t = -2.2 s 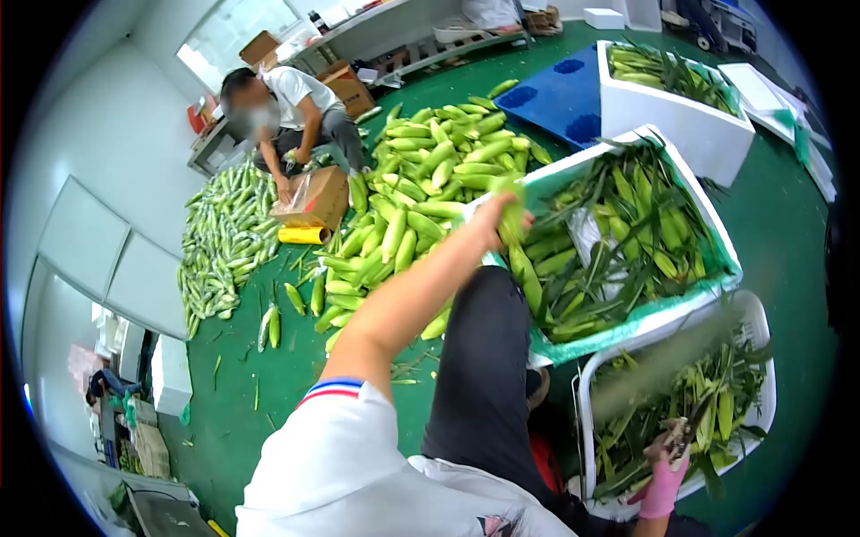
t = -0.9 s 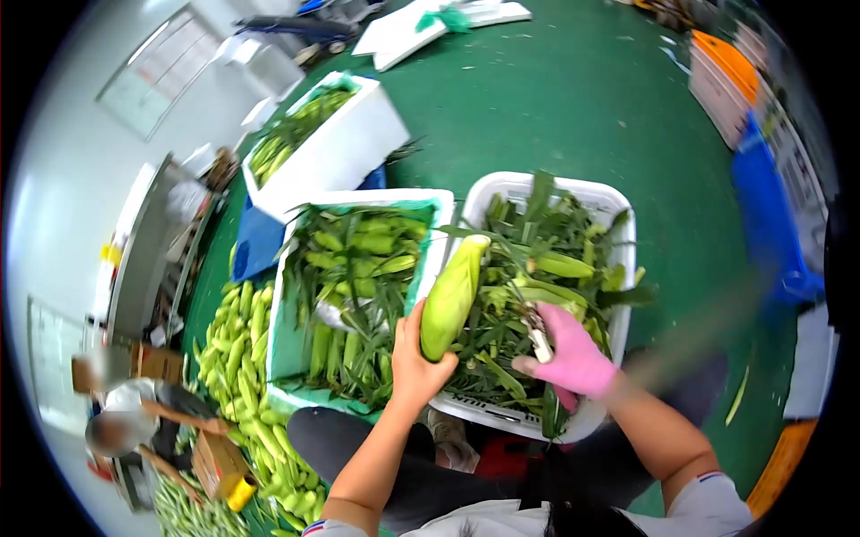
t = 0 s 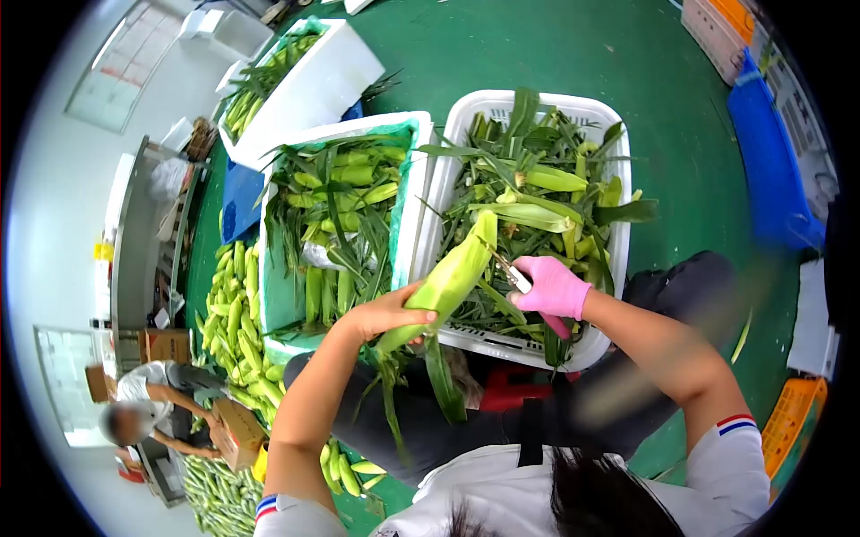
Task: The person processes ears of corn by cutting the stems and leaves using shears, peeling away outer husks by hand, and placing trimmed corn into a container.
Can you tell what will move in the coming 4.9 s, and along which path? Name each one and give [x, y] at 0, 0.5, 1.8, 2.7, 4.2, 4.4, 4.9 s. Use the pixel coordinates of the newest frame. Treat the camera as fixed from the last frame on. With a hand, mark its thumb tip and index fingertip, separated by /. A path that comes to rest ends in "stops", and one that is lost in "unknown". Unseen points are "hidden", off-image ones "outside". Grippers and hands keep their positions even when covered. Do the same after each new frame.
pruning shears: [513, 274] [558, 213] [514, 281] [504, 305] [544, 272] [552, 229] [456, 395]
ear of corn: [446, 285] [430, 257] [453, 279] [439, 294] [485, 281] [484, 291] [466, 320]
left hand: [436, 314]/[433, 288] [402, 273]/[419, 233] [450, 319]/[441, 277] [434, 329]/[437, 283] [492, 304]/[472, 309] [424, 279]/[455, 294] [452, 322]/[494, 330]
right hand: [516, 295]/[515, 281] [548, 240]/[550, 210] [509, 329]/[504, 260] [504, 348]/[490, 308] [510, 300]/[507, 277] [530, 276]/[523, 260] [466, 389]/[443, 373]

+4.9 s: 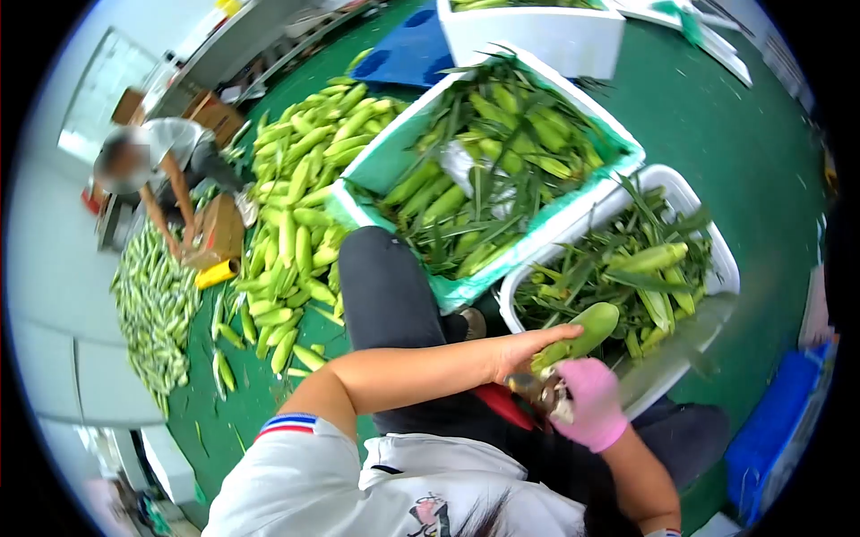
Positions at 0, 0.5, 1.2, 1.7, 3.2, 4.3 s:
pruning shears: [544, 395] [618, 320] [638, 332] [671, 329] [662, 338] [655, 339]
ear of corn: hidden hidden [509, 125] [631, 248] [651, 307] [613, 305]
left hand: [574, 330]/[584, 360] [345, 104]/[360, 106] [501, 170]/[504, 140] [589, 281]/[598, 234] [618, 276]/[672, 290] [598, 331]/[604, 284]
right hand: [551, 394]/[557, 370] [604, 338]/[600, 323] [630, 343]/[618, 331] [654, 342]/[676, 312] [646, 359]/[671, 327] [633, 361]/[665, 316]

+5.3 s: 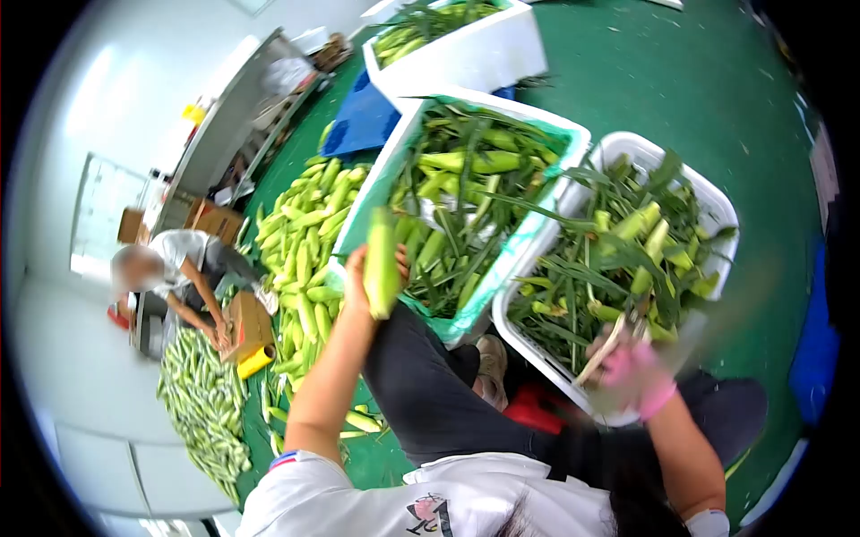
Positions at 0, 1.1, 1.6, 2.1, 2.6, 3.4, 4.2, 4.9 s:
pruning shears: [621, 341] [608, 319] [657, 305] [668, 304] [663, 301] [619, 336] [628, 292] [582, 380]
ear of corn: [470, 162] [520, 240] [625, 266] [579, 271] [596, 272] [576, 209] [566, 249] [536, 304]
left hand: [361, 245]/[394, 238] [515, 211]/[530, 223] [598, 303]/[605, 238] [569, 294]/[572, 239] [580, 304]/[582, 245] [567, 203]/[557, 185] [547, 242]/[548, 233] [518, 250]/[555, 256]
right hand: [621, 341]/[604, 339] [595, 346]/[608, 305] [635, 329]/[662, 288] [647, 335]/[641, 331] [642, 337]/[644, 326] [613, 346]/[591, 339] [606, 305]/[617, 288] [591, 420]/[558, 399]

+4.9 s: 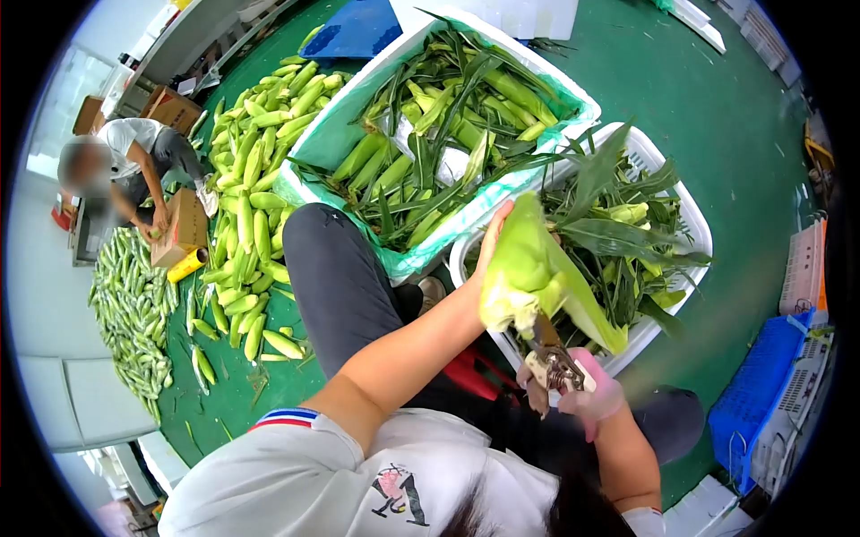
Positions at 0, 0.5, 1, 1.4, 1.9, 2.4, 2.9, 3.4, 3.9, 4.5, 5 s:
pruning shears: [554, 362] [632, 269] [617, 269] [574, 275] [570, 298] [583, 294] [664, 298] [645, 302] [657, 294] [626, 309] [630, 332]
ear of corn: [519, 266] [527, 273] [400, 202] [413, 153] hidden hidden hidden hidden hidden hidden hidden
ear of corn: hidden hidden hidden hidden hidden [459, 152] [608, 231] [599, 238] [605, 261] [609, 187] [641, 260]
loose corn husk: hidden hidden hidden hidden [430, 79] [670, 244] stops
left hand: [507, 201]/[547, 219] [518, 232]/[543, 251] [384, 187]/[420, 201] [410, 135]/[433, 154] [439, 85]/[426, 81] [446, 170]/[445, 135] [598, 276]/[590, 212] [567, 269]/[592, 211] [592, 307]/[593, 247] [623, 184]/[603, 150] [580, 308]/[639, 223]
right hand: [559, 410]/[521, 376] [664, 307]/[599, 281] [609, 267]/[605, 260] [596, 272]/[572, 257] [581, 301]/[567, 289] [575, 305]/[562, 293] [637, 323]/[675, 281] [627, 334]/[638, 312] [639, 310]/[632, 299] [614, 315]/[604, 300] [637, 355]/[595, 355]

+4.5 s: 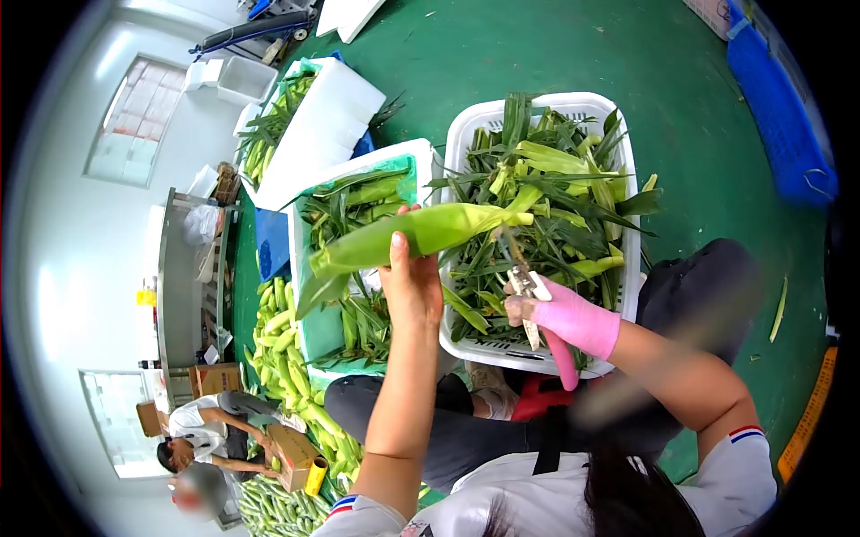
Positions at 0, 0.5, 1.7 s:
pruning shears: [524, 282] [506, 316] [530, 253]
ear of corn: [410, 235] [387, 309] [426, 311]
left hand: [398, 236]/[390, 214] [369, 374]/[365, 291] [418, 306]/[431, 287]
right hand: [506, 304]/[506, 293] [511, 334]/[501, 354] [529, 248]/[521, 247]

